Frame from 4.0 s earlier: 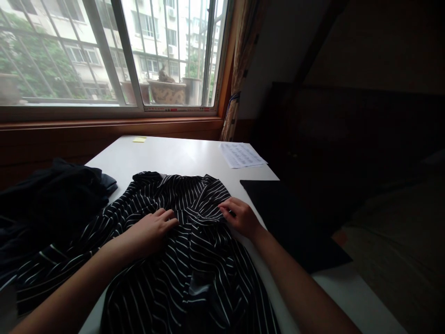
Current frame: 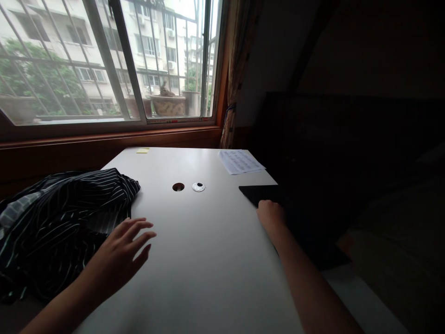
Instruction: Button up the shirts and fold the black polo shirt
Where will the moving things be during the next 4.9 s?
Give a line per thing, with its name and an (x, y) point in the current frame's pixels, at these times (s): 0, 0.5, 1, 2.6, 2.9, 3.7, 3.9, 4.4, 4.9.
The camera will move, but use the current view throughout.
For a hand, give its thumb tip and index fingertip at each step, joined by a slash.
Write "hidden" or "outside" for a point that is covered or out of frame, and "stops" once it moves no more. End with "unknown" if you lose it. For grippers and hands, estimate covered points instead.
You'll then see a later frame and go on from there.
black polo shirt: (296, 223) (225, 254) (204, 261) (223, 235) (222, 235) (196, 242) (192, 243) (198, 246) (193, 264)
left hand: (146, 245)/(157, 237) (176, 234)/(175, 210) (159, 212)/(158, 205) (191, 263)/(203, 239) (203, 267)/(216, 251) unknown
right hand: (252, 206)/(255, 200) (203, 233)/(207, 241) (198, 215)/(204, 225) (276, 212)/(278, 210) (235, 211)/(232, 202) (274, 192)/(276, 195) (273, 197)/(274, 197) (203, 212)/(196, 202) (198, 227)/(196, 220)

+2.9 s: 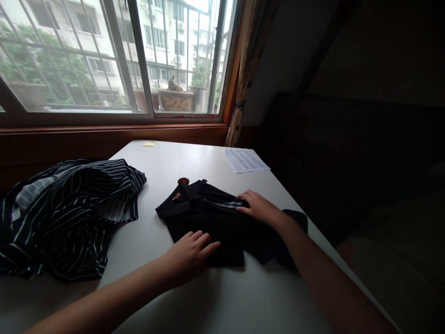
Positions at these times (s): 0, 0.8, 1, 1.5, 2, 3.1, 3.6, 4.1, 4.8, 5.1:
black polo shirt: (228, 230) (200, 236) (200, 235) (205, 239) (201, 255) (202, 241) (203, 240) (201, 238) stops
right hand: (240, 208)/(237, 199) (281, 192)/(282, 195) (278, 197)/(279, 197) (209, 207)/(202, 197) (203, 221)/(201, 214) (213, 210)/(207, 201) (209, 205)/(209, 204) (204, 214)/(204, 211) (204, 213)/(201, 211) (203, 214)/(205, 212)

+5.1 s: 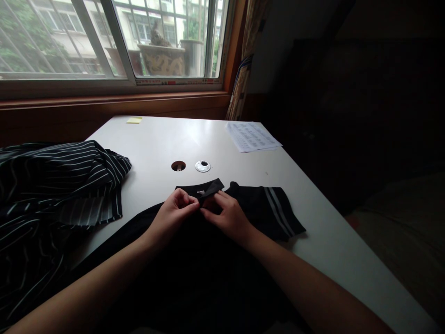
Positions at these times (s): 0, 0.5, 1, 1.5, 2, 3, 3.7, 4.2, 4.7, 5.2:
left hand: (200, 204)/(188, 203) (199, 206)/(186, 208) (198, 204)/(190, 205) (198, 210)/(197, 208) (194, 211)/(194, 209) (197, 209)/(202, 202) (199, 206)/(197, 203) (198, 205)/(192, 204) (198, 209)/(193, 204) (196, 213)/(197, 211)
right hand: (204, 211)/(205, 209) (203, 206)/(203, 203) (201, 206)/(203, 207) (203, 213)/(203, 214) (205, 213)/(206, 215) (200, 218)/(200, 199) (202, 211)/(202, 204) (202, 210)/(202, 204) (203, 210)/(205, 191) (206, 215)/(196, 191)

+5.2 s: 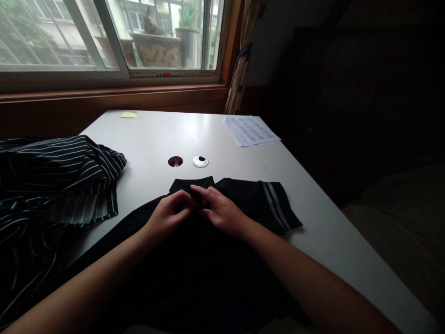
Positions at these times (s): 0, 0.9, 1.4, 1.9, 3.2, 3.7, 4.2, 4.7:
left hand: (193, 209)/(194, 206) (190, 210)/(194, 211) (189, 206)/(195, 203) (187, 199)/(193, 199) (193, 211)/(190, 212) (194, 209)/(191, 211) (196, 209)/(194, 213) (201, 215)/(194, 217)
right hand: (204, 210)/(193, 186) (204, 213)/(198, 183) (205, 210)/(203, 206) (220, 203)/(205, 199) (217, 189)/(218, 181) (207, 204)/(204, 203) (201, 218)/(201, 212) (202, 214)/(202, 213)

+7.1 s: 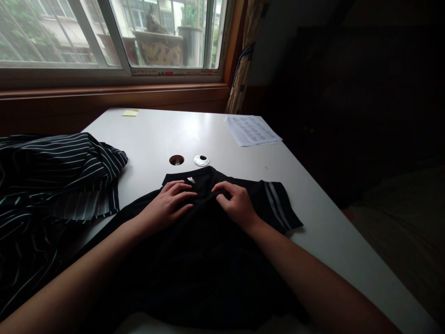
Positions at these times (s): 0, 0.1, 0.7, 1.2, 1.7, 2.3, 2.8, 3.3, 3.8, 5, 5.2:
left hand: (192, 207)/(200, 197) (192, 207)/(200, 196) (188, 199)/(190, 199) (185, 195)/(187, 195) (178, 190)/(180, 190) (187, 208)/(203, 200) (196, 207)/(195, 205) (193, 206)/(192, 208) (193, 204)/(193, 205) (204, 217)/(198, 221) (203, 214)/(199, 218)
right hand: (220, 196)/(213, 193) (222, 195)/(215, 192) (225, 193)/(218, 191) (224, 193)/(219, 191) (231, 188)/(225, 184) (224, 189)/(219, 181) (216, 212)/(203, 180) (216, 211)/(199, 187) (202, 223)/(199, 216) (204, 223)/(204, 219) (206, 217)/(206, 213)

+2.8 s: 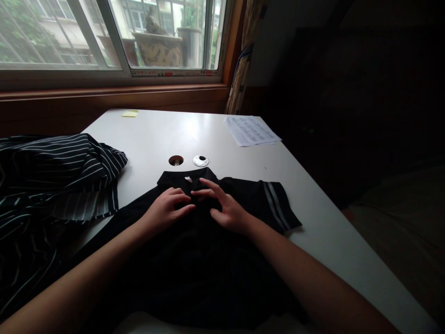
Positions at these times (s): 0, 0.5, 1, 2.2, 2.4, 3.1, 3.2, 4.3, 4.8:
left hand: (195, 208)/(194, 205) (192, 206)/(191, 208) (191, 204)/(192, 206) (202, 217)/(197, 222) (202, 215)/(198, 218) (199, 204)/(195, 205) (198, 203)/(195, 204) (199, 207)/(190, 205) (201, 209)/(192, 206)
right hand: (215, 212)/(201, 181) (215, 211)/(198, 187) (200, 224)/(198, 216) (203, 223)/(203, 219) (205, 217)/(205, 213) (201, 216)/(203, 210) (201, 213)/(203, 209) (203, 209)/(204, 209) (204, 210)/(204, 210)

